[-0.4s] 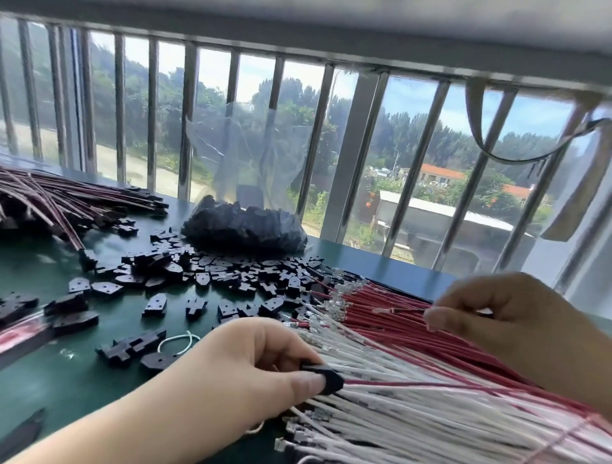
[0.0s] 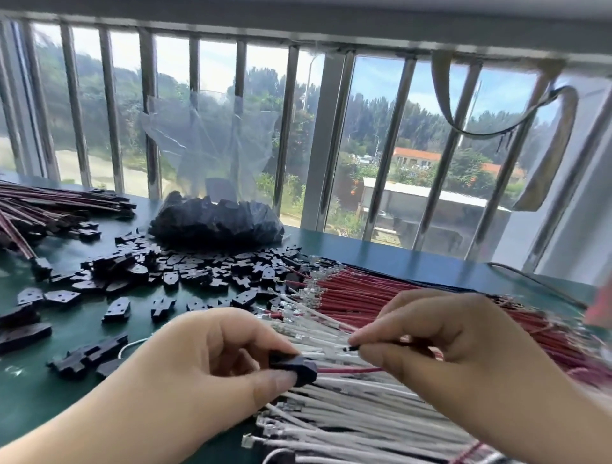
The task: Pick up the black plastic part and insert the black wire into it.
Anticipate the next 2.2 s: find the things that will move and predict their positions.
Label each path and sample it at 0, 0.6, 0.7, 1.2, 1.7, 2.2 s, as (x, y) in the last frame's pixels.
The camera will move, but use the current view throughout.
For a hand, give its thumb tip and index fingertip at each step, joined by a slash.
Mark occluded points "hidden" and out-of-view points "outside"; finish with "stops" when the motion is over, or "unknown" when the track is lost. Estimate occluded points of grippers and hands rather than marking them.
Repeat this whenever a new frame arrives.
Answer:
black plastic connector with red lead: (295, 368) (298, 371) (300, 375) (305, 373) (304, 381) (305, 382)
black wire with metal terminal: (356, 347) (340, 367) (341, 366) (347, 365) (334, 373) (333, 377)
left hand: (293, 419)/(302, 356) (302, 445)/(310, 356) (307, 458)/(312, 367) (309, 431)/(310, 362) (341, 403)/(317, 381) (315, 445)/(313, 379)
right hand: (355, 365)/(341, 352) (345, 379)/(328, 370) (345, 367)/(338, 375) (355, 356)/(345, 365) (338, 386)/(325, 379) (340, 393)/(334, 393)

